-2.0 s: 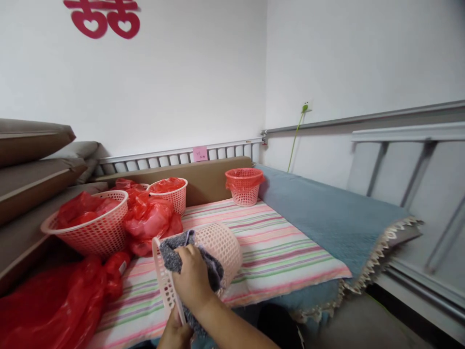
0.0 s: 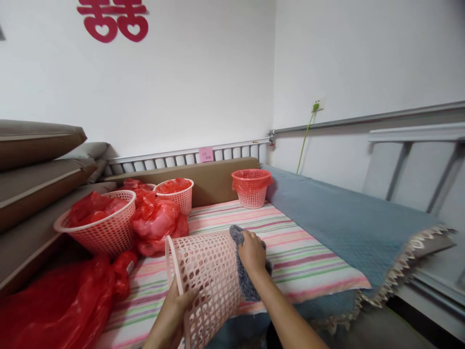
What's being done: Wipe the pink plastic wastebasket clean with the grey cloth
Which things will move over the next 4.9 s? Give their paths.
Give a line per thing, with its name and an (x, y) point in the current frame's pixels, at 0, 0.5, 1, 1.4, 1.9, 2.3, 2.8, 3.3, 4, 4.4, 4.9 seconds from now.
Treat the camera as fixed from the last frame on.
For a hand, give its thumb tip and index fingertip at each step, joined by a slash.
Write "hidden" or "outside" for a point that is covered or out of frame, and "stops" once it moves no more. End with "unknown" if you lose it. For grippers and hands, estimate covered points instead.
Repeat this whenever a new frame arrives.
pink plastic wastebasket: (207, 281) (213, 274) (208, 278) (208, 277) (206, 278) (204, 278) (211, 273) (211, 270) (201, 274) stops
grey cloth: (249, 264) (196, 261) (247, 253) (212, 260) (238, 248) (244, 250) (195, 266) (251, 248) (206, 261) (221, 253) (247, 255)
left hand: (200, 283)/(190, 259) (204, 300)/(196, 276) (212, 310)/(204, 278) (206, 312)/(205, 282) (212, 321)/(212, 291) (197, 273)/(183, 251) (196, 288)/(183, 259) (216, 303)/(211, 270) (200, 290)/(196, 265) (209, 306)/(207, 279) (198, 280)/(186, 257)
right hand: (244, 242)/(240, 234) (186, 268)/(178, 254) (242, 231)/(240, 229) (200, 245)/(196, 239) (226, 230)/(221, 229) (233, 231)/(229, 229) (181, 250)/(176, 243) (245, 228)/(243, 226) (198, 242)/(193, 236) (211, 237)/(206, 235) (240, 234)/(237, 231)

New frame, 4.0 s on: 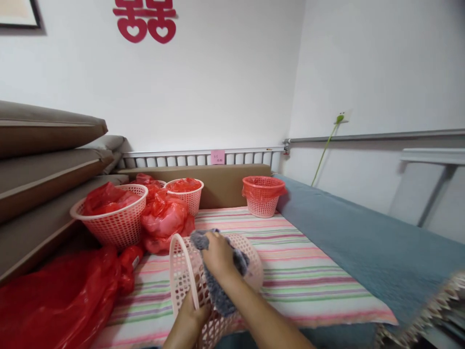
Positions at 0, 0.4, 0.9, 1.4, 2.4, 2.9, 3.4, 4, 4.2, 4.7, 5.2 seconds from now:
pink plastic wastebasket: (214, 281) (213, 281) (215, 282) (219, 279) (215, 277) (217, 283) (213, 275) (209, 268) (215, 268) (204, 263) (211, 254)
grey cloth: (219, 268) (234, 261) (261, 267) (209, 270) (265, 277) (266, 294) (238, 293) (214, 292) (217, 290) (213, 275) (229, 265)
left hand: (214, 299)/(208, 270) (224, 318)/(220, 287) (214, 288)/(198, 260) (215, 305)/(210, 281) (226, 292)/(209, 262) (227, 279)/(224, 260) unknown
right hand: (211, 246)/(206, 239) (225, 243)/(219, 239) (255, 243)/(250, 240) (197, 259)/(192, 246) (263, 250)/(259, 245) (265, 278)/(266, 264) unknown

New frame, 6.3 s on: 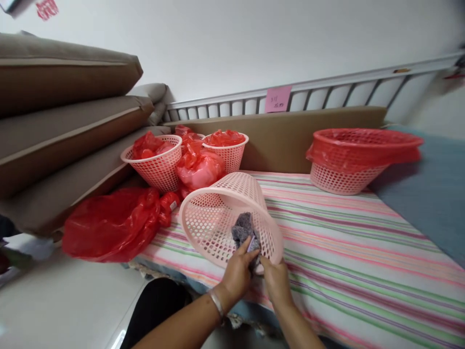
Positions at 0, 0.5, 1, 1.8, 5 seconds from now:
pink plastic wastebasket: (232, 221) (250, 222) (239, 217) (233, 218) (244, 228)
grey cloth: (246, 237) (232, 230) (248, 239) (247, 234) (266, 249)
left hand: (245, 267)/(260, 251) (231, 243)/(239, 242) (244, 261)/(257, 256) (245, 258)/(260, 246) (265, 280)/(287, 277)
right hand: (262, 254)/(263, 241) (282, 258)/(289, 235) (262, 260)/(268, 238) (260, 250)/(255, 242) (287, 249)/(281, 243)

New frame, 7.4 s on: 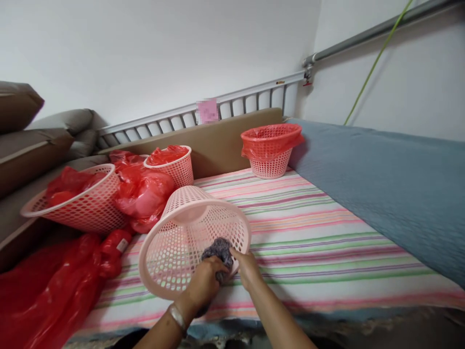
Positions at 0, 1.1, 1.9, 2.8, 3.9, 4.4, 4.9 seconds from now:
pink plastic wastebasket: (194, 242) (194, 244) (193, 240) (194, 241) (201, 238) (199, 235) (197, 232)
grey cloth: (219, 258) (206, 248) (200, 218) (214, 239) (226, 266) (206, 221) (219, 234)
left hand: (218, 278)/(233, 274) (221, 242)/(220, 241) (210, 220)/(207, 213) (213, 231)/(215, 221) (220, 277)/(235, 262) (214, 214)/(212, 211) (220, 240)/(225, 230)
right hand: (230, 245)/(231, 241) (234, 244)/(234, 239) (233, 243)/(232, 239) (230, 245)/(229, 239) (243, 235)/(241, 234) unknown

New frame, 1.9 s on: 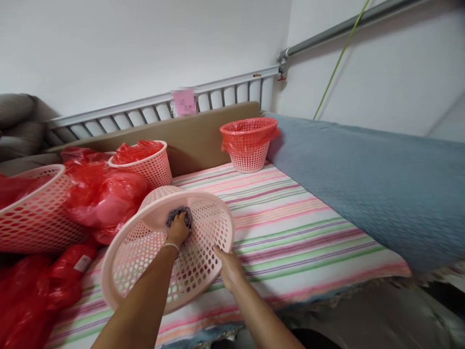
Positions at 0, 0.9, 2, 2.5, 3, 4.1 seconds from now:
pink plastic wastebasket: (169, 247) (170, 248) (178, 244) (176, 241) (174, 238) (171, 240)
grey cloth: (179, 220) (193, 243) (207, 271) (186, 222) (200, 236) (189, 224)
left hand: (190, 221)/(187, 213) (192, 235)/(194, 223) (200, 285)/(216, 266) (195, 214)/(192, 211) (200, 242)/(205, 231) (197, 216)/(195, 214)
right hand: (213, 246)/(212, 240) (210, 248)/(210, 241) (223, 236)/(222, 234) unknown

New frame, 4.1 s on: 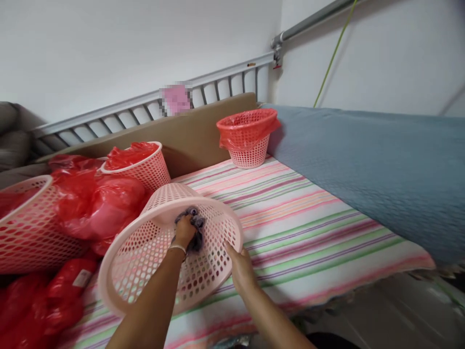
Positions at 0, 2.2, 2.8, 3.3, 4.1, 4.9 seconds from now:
pink plastic wastebasket: (172, 249) (158, 266) (154, 263) (157, 272) (148, 267) (159, 268)
grey cloth: (191, 228) (199, 254) (185, 236) (201, 290) (179, 237) (208, 286)
left hand: (199, 219)/(197, 217) (191, 247)/(197, 235) (188, 226)/(185, 222) (201, 289)/(211, 284) (185, 221)/(181, 216) (208, 291)/(220, 286)
right hand: (225, 241)/(222, 239) (217, 252)/(214, 247) (212, 256)/(209, 253) (212, 254)/(212, 246) (211, 252)/(207, 248) (216, 249)/(215, 241)

